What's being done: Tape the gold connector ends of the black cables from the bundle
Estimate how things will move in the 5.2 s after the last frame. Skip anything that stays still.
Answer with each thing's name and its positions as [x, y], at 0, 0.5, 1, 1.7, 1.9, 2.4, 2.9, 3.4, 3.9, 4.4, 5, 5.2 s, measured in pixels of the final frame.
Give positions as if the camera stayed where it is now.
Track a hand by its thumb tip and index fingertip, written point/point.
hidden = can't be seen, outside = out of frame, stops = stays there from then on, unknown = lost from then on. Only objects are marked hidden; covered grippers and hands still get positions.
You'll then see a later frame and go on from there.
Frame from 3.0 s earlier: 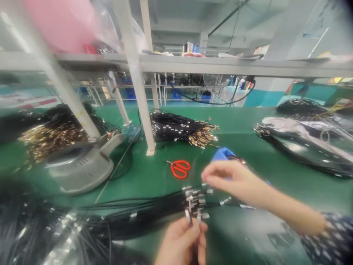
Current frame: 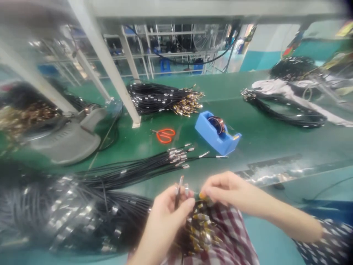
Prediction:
small bunch of black cables with metal connectors: [181, 197] [181, 202] [177, 197] [184, 199] [184, 199] [184, 199] [183, 198] [182, 197] [183, 199] [180, 204] [187, 199] [176, 197]
piece of amber tape: [202, 196] [199, 202] [194, 193] [191, 197] [191, 197] [191, 198] [190, 197] [188, 196] [189, 199] [189, 201] hidden hidden
left hand: [198, 198]/[193, 198] [198, 200]/[193, 207] [193, 196]/[187, 202] [195, 203]/[191, 191] [197, 203]/[191, 191] [192, 197]/[191, 196] [195, 202]/[186, 204] [194, 203]/[186, 204] [194, 202]/[188, 209] [194, 206]/[188, 213] [194, 198]/[199, 209] [190, 195]/[191, 203]
right hand: [204, 192]/[205, 203] [200, 197]/[204, 213] [197, 191]/[191, 193] [193, 199]/[196, 204] [192, 199]/[195, 204] [190, 201]/[195, 208] [192, 192]/[190, 197] [189, 195]/[192, 201] [189, 196]/[193, 202] [188, 204]/[189, 203] [190, 184]/[192, 192] [186, 194]/[195, 201]

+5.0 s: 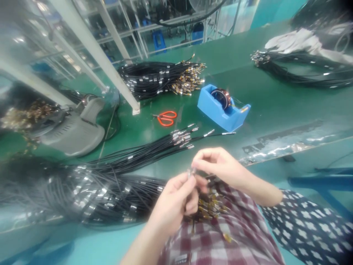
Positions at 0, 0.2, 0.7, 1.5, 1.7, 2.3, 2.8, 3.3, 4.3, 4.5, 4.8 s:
small bunch of black cables with metal connectors: [190, 177] [180, 176] [191, 179] [192, 180] [192, 180] [194, 177] [192, 173] [190, 175] [192, 177] stops
piece of amber tape: hidden hidden hidden hidden [242, 109] [244, 110] [211, 167] [201, 170] [197, 175] stops
left hand: [198, 175]/[204, 184] [193, 173]/[196, 180] [204, 180]/[201, 190] [206, 182]/[201, 191] [207, 182]/[201, 191] [207, 180]/[201, 190] [207, 174]/[199, 178] [205, 176]/[197, 182] [203, 180]/[195, 170] stops
right hand: [192, 162]/[196, 170] [190, 172]/[199, 178] [242, 102]/[241, 107] [238, 104]/[240, 108] [241, 106]/[244, 110] [244, 114]/[245, 118] [213, 165]/[215, 170] [207, 164]/[203, 173] [197, 176]/[203, 180] stops

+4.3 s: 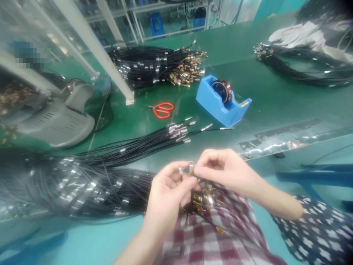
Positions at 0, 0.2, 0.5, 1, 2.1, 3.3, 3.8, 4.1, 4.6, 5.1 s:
small bunch of black cables with metal connectors: [188, 172] [187, 172] [187, 173] [188, 171] [187, 169] [182, 164] stops
piece of amber tape: hidden hidden hidden hidden hidden [241, 99] [240, 97] [244, 103] [245, 104] [223, 130]
left hand: [199, 175]/[191, 165] [199, 177]/[191, 167] [197, 175]/[191, 166] [199, 175]/[190, 178] [197, 174]/[194, 175] [187, 163]/[191, 171] [188, 166]/[190, 173] [190, 166]/[191, 174] stops
right hand: [192, 171]/[199, 176] [191, 170]/[197, 174] [190, 172]/[197, 174] [190, 170]/[197, 173] [188, 168]/[194, 173] [243, 100]/[240, 105] [242, 96]/[239, 102] [246, 103]/[246, 107] [245, 105]/[245, 110] [223, 133]/[224, 138]

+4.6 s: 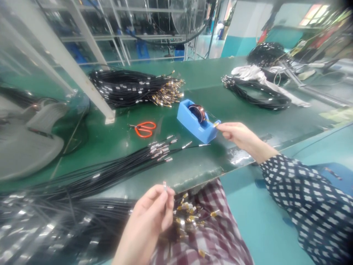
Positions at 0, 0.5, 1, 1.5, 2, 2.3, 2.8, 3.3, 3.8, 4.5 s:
small bunch of black cables with metal connectors: [165, 188] [164, 188] [164, 190] [162, 188] [168, 192] [169, 192] [170, 193] [170, 194] [168, 190] [167, 189]
piece of amber tape: [216, 126] [200, 149] [177, 193] [174, 193] [171, 193] [169, 192] [171, 192] [170, 193] [169, 190] [167, 190]
left hand: [172, 191]/[172, 197] [171, 190]/[172, 197] [180, 193]/[175, 198] [174, 189]/[170, 197] [170, 194]/[169, 189] [171, 196]/[170, 188] [172, 194]/[171, 192] [176, 197]/[171, 197] [174, 196]/[168, 198] [171, 192]/[172, 200]
right hand: [216, 127]/[217, 130] [199, 152]/[201, 156] [176, 192]/[182, 201] [172, 194]/[174, 195] [173, 194]/[176, 198] [171, 194]/[176, 197] [171, 195]/[176, 198] [171, 193]/[176, 197] [169, 191]/[173, 193] [166, 190]/[172, 194]

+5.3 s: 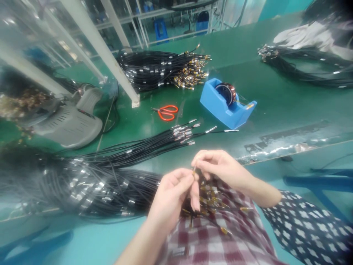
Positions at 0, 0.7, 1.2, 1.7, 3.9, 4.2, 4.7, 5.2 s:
small bunch of black cables with metal connectors: hidden [187, 143] [188, 162] [160, 166] [165, 167] stops
left hand: [198, 172]/[197, 183] [216, 199]/[213, 200] [185, 165]/[191, 166] [164, 166]/[174, 184] [175, 171]/[172, 172] stops
right hand: [194, 162]/[194, 169] [193, 144]/[192, 144] [193, 156]/[192, 158] [184, 142]/[182, 146] [245, 103]/[244, 108] [246, 99]/[245, 105] [248, 106]/[251, 110] [251, 110]/[252, 115]

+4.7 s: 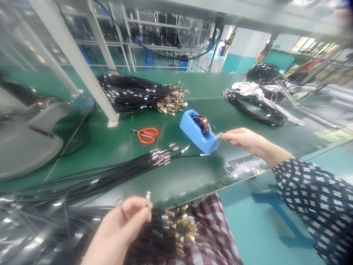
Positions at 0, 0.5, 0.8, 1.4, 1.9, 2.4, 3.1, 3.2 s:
small bunch of black cables with metal connectors: [142, 203] [143, 202] [143, 207] [139, 209] [135, 211] [137, 207] stops
piece of amber tape: [218, 136] [218, 137] [218, 139] [165, 200] [155, 190] [153, 198] [143, 204] [143, 205]
left hand: [153, 205]/[150, 209] [153, 207]/[151, 208] [154, 209]/[152, 210] [154, 211]/[153, 208] [153, 208]/[151, 214] [148, 206]/[148, 199] stops
right hand: [218, 137]/[221, 140] [221, 141]/[221, 144] [222, 141]/[221, 144] [162, 201]/[169, 205] [157, 191]/[158, 199] [153, 197]/[156, 203] [141, 205]/[150, 207] [141, 204]/[150, 207]

